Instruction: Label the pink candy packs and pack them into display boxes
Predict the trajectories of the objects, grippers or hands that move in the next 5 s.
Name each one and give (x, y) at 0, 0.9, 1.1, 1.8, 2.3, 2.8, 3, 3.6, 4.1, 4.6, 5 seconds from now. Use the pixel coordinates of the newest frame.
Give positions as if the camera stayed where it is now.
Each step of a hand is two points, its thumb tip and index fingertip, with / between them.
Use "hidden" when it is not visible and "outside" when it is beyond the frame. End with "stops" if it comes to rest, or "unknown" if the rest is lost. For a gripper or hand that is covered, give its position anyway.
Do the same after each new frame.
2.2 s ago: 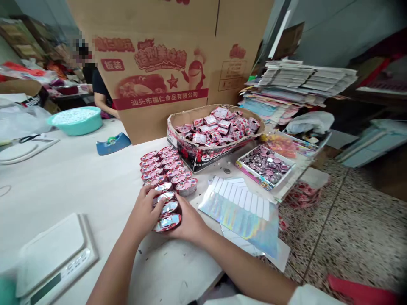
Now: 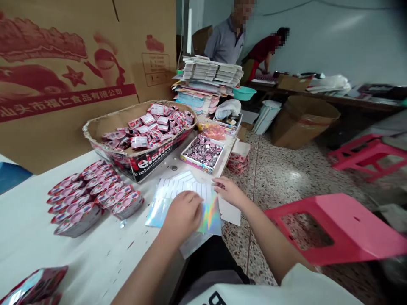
pink oval candy pack: (79, 220) (79, 220) (79, 220) (79, 220) (79, 220) (94, 238) (101, 246) (124, 273) (119, 278) (115, 283) (126, 269)
holographic label sheet: (181, 206) (184, 208) (186, 210) (184, 211) (190, 212) (178, 217) stops
holographic sticker strip: hidden hidden hidden hidden (211, 211) (198, 234) (186, 223) (169, 234) (151, 255) (119, 285) (123, 270)
left hand: (197, 213)/(203, 210) (208, 190)/(213, 189) (207, 190)/(212, 189) (207, 190)/(211, 190) (206, 191)/(207, 192) (88, 225)/(87, 212) (78, 229)/(81, 226) (117, 288)/(126, 270) (113, 296)/(111, 274) (111, 298)/(122, 302) (111, 275)/(112, 287)
right hand: (217, 188)/(211, 183) (217, 211)/(216, 212) (222, 208)/(220, 206) (216, 190)/(212, 190) (217, 209)/(216, 213) (200, 219)/(202, 219) (188, 222)/(190, 223) (177, 227)/(179, 228) (161, 242)/(165, 242) (123, 279)/(129, 280) (129, 255)/(134, 260)

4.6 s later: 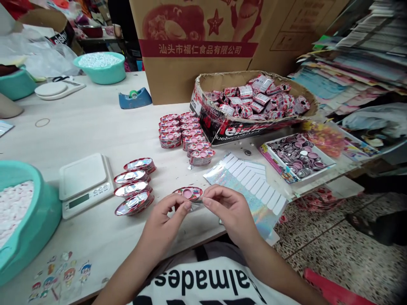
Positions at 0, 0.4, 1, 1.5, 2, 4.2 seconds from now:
pink oval candy pack: (188, 196) (189, 194) (188, 193) (189, 195) (183, 189) hidden
holographic label sheet: (247, 191) (247, 191) (247, 191) (247, 191) (247, 191) (270, 194)
holographic sticker strip: (196, 199) (190, 193) (188, 192) (189, 194) (183, 187) hidden
left hand: (188, 202)/(190, 210) (183, 189)/(179, 196) (178, 189)/(169, 188) (189, 188)/(192, 184) (178, 191)/(186, 180) (278, 226)/(279, 220)
right hand: (204, 198)/(206, 202) (197, 187)/(198, 193) (199, 188)/(203, 186) (193, 190)/(190, 186) (202, 189)/(198, 180) (284, 206)/(287, 200)

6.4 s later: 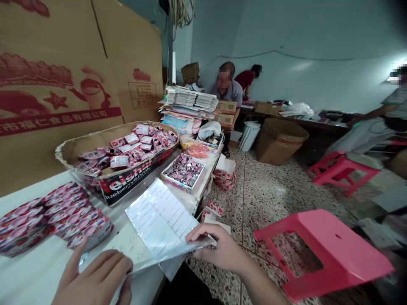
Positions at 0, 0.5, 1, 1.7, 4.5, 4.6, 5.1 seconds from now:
holographic label sheet: (167, 252) (161, 289) (159, 297) outside (140, 241) (136, 252) (148, 233)
right hand: (193, 252)/(191, 241) (197, 252)/(189, 238) (193, 238)/(189, 233) (194, 230)/(195, 238) (188, 222)/(194, 204) (187, 224)/(197, 200) (188, 226)/(189, 205)

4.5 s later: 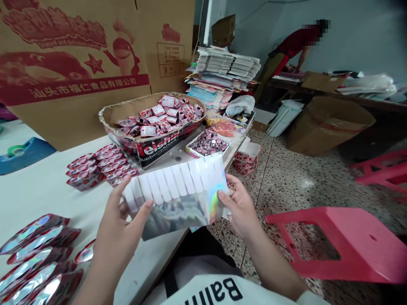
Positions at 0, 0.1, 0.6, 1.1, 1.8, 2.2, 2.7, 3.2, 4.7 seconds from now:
holographic label sheet: (177, 197) (174, 204) (183, 192) (176, 198) (183, 207) (184, 219) (172, 223) (176, 228) (178, 225)
left hand: (149, 199)/(128, 175) (142, 198)/(127, 183) (154, 217)/(144, 192) (136, 233)/(132, 200) (185, 217)/(196, 200) (188, 211)/(184, 221) (178, 200)/(180, 197) (180, 202)/(182, 197) (180, 201)/(184, 197)
right hand: (220, 190)/(223, 176) (219, 191)/(228, 173) (219, 193)/(221, 175) (219, 195)/(215, 180) (214, 205)/(203, 212) (213, 202)/(210, 182) (191, 193)/(185, 190) (185, 195)/(180, 193) (187, 195)/(185, 196)

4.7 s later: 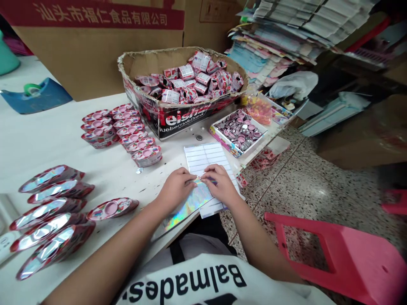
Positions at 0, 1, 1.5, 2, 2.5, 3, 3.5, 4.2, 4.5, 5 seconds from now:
pink oval candy pack: (113, 209) (119, 208) (106, 230) (98, 257) (117, 240) (123, 236) (122, 237) (125, 233) (124, 233) (123, 237)
holographic label sheet: (186, 203) (168, 183) stops
holographic sticker strip: (200, 179) (189, 243) (116, 261) (99, 260) (112, 243) (117, 238) stops
left hand: (195, 184)/(199, 180) (114, 205)/(116, 187) (97, 240)/(108, 222) (58, 267)/(66, 232) (101, 250)/(108, 247) (106, 242)/(108, 249) (96, 247)/(99, 248) (122, 245)/(120, 249) (123, 245)/(118, 252) (121, 245)/(124, 222)
right hand: (203, 179)/(200, 179) (199, 224)/(206, 220) (138, 229)/(150, 224) (125, 240)/(134, 235) (123, 229)/(131, 231) (129, 224)/(131, 231) (136, 222)/(130, 218) (142, 232)/(123, 229) (140, 231)/(122, 229) (135, 237)/(119, 233)

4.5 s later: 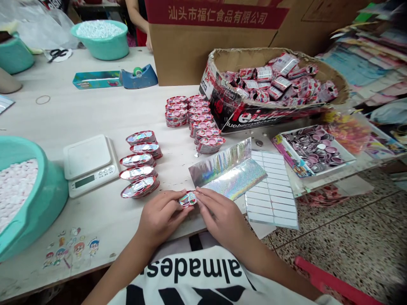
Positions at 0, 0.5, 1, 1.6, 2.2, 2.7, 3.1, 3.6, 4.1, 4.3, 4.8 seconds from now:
pink oval candy pack: (188, 199) (186, 201) (148, 199) stops
holographic label sheet: (228, 173) (228, 173) (228, 177) (242, 189) (264, 190) stops
holographic sticker strip: (188, 198) (185, 200) (147, 198) stops
left hand: (187, 208)/(183, 211) (180, 207)/(188, 191) (148, 202)/(143, 177) (134, 141)/(131, 129) (139, 170)/(135, 164) (140, 169)/(134, 163) (147, 201)/(141, 184) (148, 202)/(144, 190) (150, 203)/(141, 184) (149, 200)/(135, 174) (150, 197)/(139, 172)
right hand: (203, 203)/(189, 195) (198, 206)/(186, 197) (206, 169)/(199, 156) (224, 181)/(219, 179) (233, 184)/(227, 177) (229, 185)/(223, 177) (229, 186)/(223, 178) (228, 183)/(222, 175) (203, 146)/(198, 127) (199, 151)/(199, 130) (208, 150)/(203, 138)

